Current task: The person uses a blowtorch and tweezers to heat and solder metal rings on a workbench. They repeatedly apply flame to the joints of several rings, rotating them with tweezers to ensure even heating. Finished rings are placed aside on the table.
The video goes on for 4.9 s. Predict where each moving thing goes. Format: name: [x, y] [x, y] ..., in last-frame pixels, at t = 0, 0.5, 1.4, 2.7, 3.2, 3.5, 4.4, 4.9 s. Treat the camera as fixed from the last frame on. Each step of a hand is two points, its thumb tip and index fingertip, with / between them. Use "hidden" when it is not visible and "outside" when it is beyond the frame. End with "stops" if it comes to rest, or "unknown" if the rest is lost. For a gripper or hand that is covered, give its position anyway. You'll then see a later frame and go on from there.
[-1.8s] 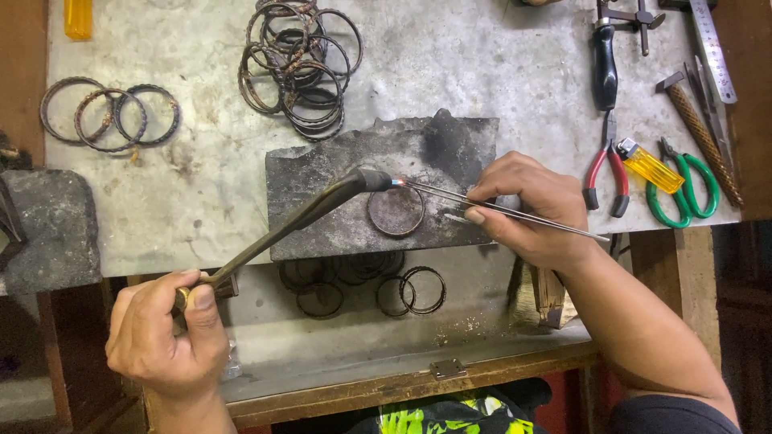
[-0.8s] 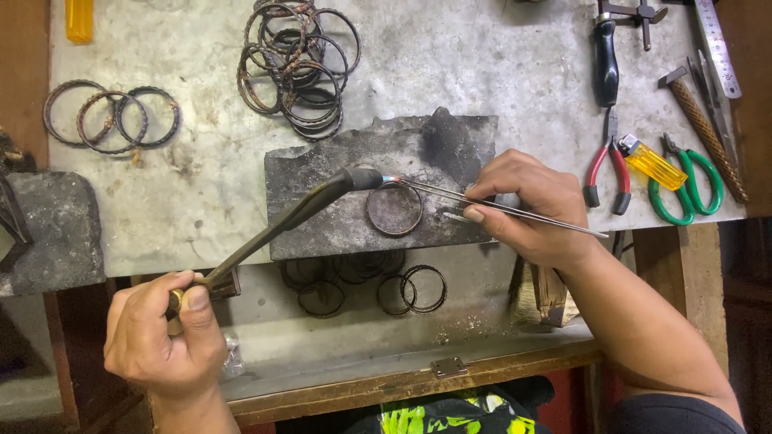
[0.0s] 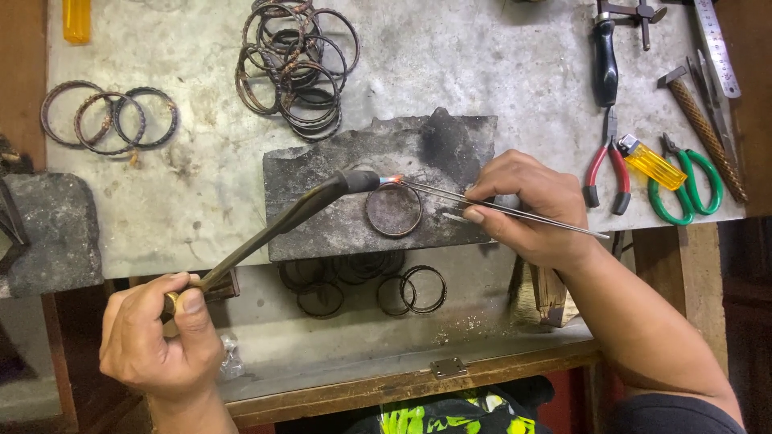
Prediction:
brass blowtorch: [271, 231] [272, 233] [233, 215] [256, 223] [264, 242] [257, 242] [212, 230] [206, 234]
long metal tweezers: [505, 210] [506, 209] [510, 207] [515, 233] [501, 232] [503, 233] [549, 188] [571, 184]
dark metal ring: [393, 210] [393, 210] [394, 209] [405, 192] [407, 191] [408, 191] [428, 199] [446, 178]
left hand: [186, 291]/[182, 279] [187, 292]/[184, 278] [161, 294]/[158, 278] [172, 292]/[167, 279] [176, 297]/[170, 284] [164, 300]/[163, 288] [136, 307]/[138, 286] [136, 306]/[141, 287]
right hand: [466, 211]/[471, 199] [466, 212]/[471, 199] [471, 208]/[475, 193] [473, 240]/[476, 229] [464, 241]/[470, 225] [463, 240]/[469, 226] [526, 199]/[519, 194] [540, 168]/[539, 162]

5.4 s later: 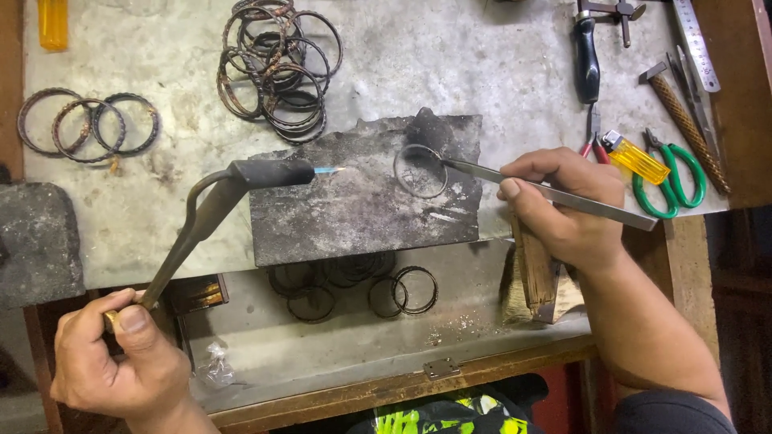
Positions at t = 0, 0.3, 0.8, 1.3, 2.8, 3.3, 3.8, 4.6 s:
brass blowtorch: [189, 239] [179, 237] [177, 240] [175, 233] [89, 218] [268, 237] [283, 239] [280, 245]
long metal tweezers: [545, 192] [580, 237] [522, 242] [528, 270] [447, 87] [521, 218] [503, 227] [502, 227]
dark metal ring: [421, 171] [424, 199] [406, 200] [325, 346] stops
dark metal ring: hidden hidden hidden hidden [313, 118] [386, 215] stops
left hand: [126, 313]/[130, 293] [125, 313]/[127, 294] [122, 313]/[124, 295] [110, 315]/[116, 295] [44, 326]/[64, 308] [186, 299]/[177, 287] [203, 300]/[190, 284] [193, 304]/[184, 286]
right hand: [504, 185]/[508, 175] [525, 218]/[526, 205] [477, 231]/[486, 211] [480, 273]/[478, 258] [384, 97]/[394, 94] [481, 222]/[486, 207] [476, 227]/[487, 217] [468, 225]/[478, 218]

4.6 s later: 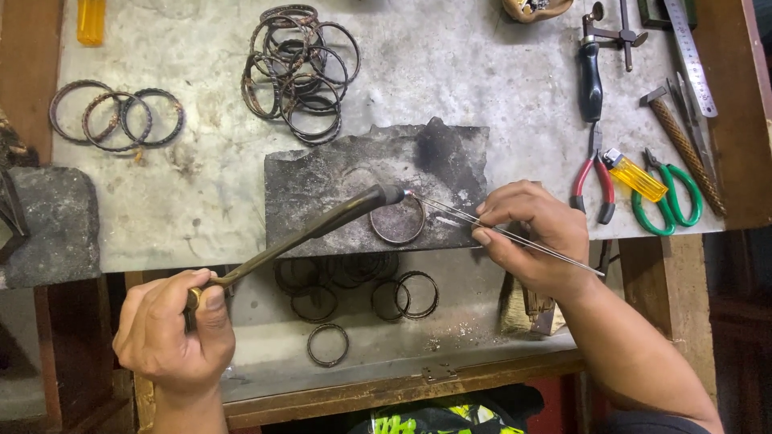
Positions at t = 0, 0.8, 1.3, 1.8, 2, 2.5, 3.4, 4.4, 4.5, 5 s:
brass blowtorch: [293, 241] [290, 239] [287, 239] [290, 241] [289, 238] [292, 238] [218, 219] [291, 241] [297, 241] [290, 240]
dark metal ring: [397, 217] [397, 217] [397, 217] [397, 217] [397, 217] [397, 217] [422, 152] [404, 192] stops
left hand: [209, 291]/[200, 274] [207, 290]/[199, 276] [203, 291]/[195, 277] [207, 289]/[200, 276] [207, 289]/[198, 276] [210, 287]/[202, 274] [152, 291]/[149, 277] [216, 277]/[204, 274] [220, 279]/[209, 273] [214, 282]/[204, 274]
right hand: [474, 230]/[484, 225] [472, 231]/[483, 224] [472, 229]/[483, 224] [472, 230]/[483, 225] [472, 230]/[482, 225] [473, 230]/[483, 225] [478, 236]/[493, 226] [474, 243]/[477, 232] stops

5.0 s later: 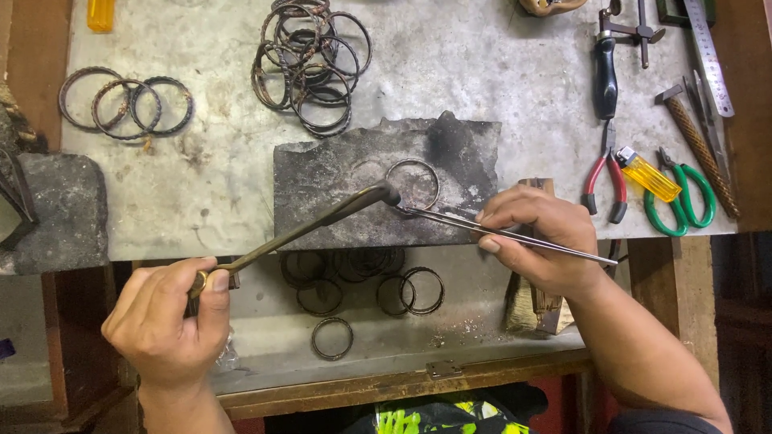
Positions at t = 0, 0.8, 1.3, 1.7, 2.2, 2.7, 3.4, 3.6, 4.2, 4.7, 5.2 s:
brass blowtorch: [298, 231] [279, 235] [280, 234] [281, 234] [285, 234] [284, 236] [287, 234] [287, 234] [225, 209] [214, 205] [213, 197]
long metal tweezers: [508, 235] [509, 235] [509, 234] [509, 234] [510, 235] [510, 235] [511, 235] [511, 235] [516, 232] [516, 238] [544, 279]
dark metal ring: [411, 186] [411, 186] [411, 186] [411, 186] [411, 186] [411, 186] [411, 186] [411, 186] [413, 184] [422, 192] [392, 308]
left hand: [222, 272]/[211, 264] [193, 281]/[189, 270] [195, 280]/[191, 268] [193, 280]/[190, 269] [197, 279]/[193, 268] [196, 278]/[192, 267] [201, 278]/[197, 268] [201, 276]/[197, 267] [155, 274]/[154, 267] [146, 275]/[146, 267] [147, 275]/[150, 263]
right hand: [480, 241]/[485, 228] [483, 240]/[486, 229] [481, 240]/[484, 228] [481, 240]/[484, 228] [481, 239]/[485, 228] [482, 239]/[484, 228] [482, 239]/[485, 228] [482, 238]/[486, 227] [486, 238]/[490, 224] [484, 239]/[485, 226] [499, 295]/[491, 289]

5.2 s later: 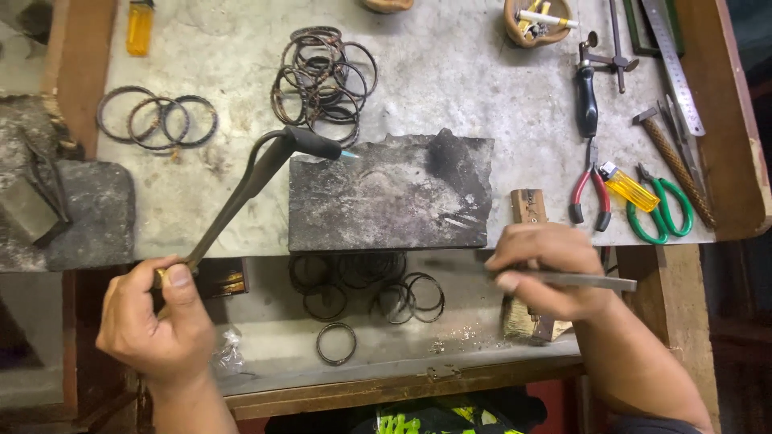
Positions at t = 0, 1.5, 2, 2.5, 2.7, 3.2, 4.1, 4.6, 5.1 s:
brass blowtorch: [234, 203] [242, 246] [248, 247] [253, 243] [264, 233] [179, 228] [144, 244] [140, 248] [284, 203]
long metal tweezers: [533, 275] [239, 287] [244, 288] [244, 284] [250, 279] [438, 262] [306, 17] [405, 69] [530, 212]
dark metal ring: hidden hidden hidden hidden hidden hidden hidden [313, 132] [394, 208]
left hand: [173, 270]/[173, 262] outside outside [210, 356]/[159, 320] [217, 316]/[189, 267] [158, 307]/[143, 304] [135, 318]/[130, 315] [126, 322]/[122, 313] [211, 256]/[195, 250]
right hand: [493, 291]/[487, 285] [201, 290]/[185, 288] [204, 295]/[188, 287] [207, 291]/[196, 284] [215, 284]/[201, 273] [418, 270]/[407, 238] [295, 50]/[280, 39] [365, 93]/[368, 89] [502, 215]/[505, 200]

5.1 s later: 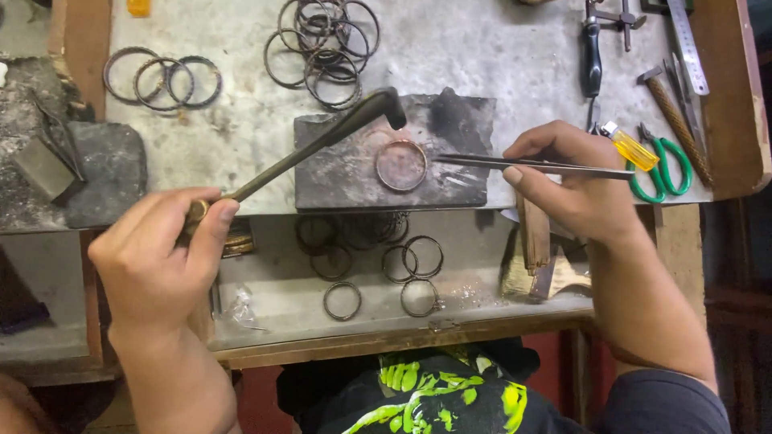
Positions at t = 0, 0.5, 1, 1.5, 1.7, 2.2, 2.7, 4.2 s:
brass blowtorch: [296, 158] [297, 164] [315, 173] [306, 172] [302, 172] [289, 168] [283, 167] [298, 167]
long metal tweezers: [533, 166] [502, 154] [501, 156] [496, 156] stops
left hand: [229, 206]/[213, 203] [238, 204]/[223, 199] [257, 204]/[241, 204] [245, 207]/[235, 204] [239, 206]/[229, 203] [223, 203]/[217, 202] [214, 205]/[208, 201] [228, 203]/[225, 198]
right hand: [506, 170]/[509, 156] [486, 157]/[491, 146] [487, 160]/[489, 151] [483, 160]/[487, 150] stops

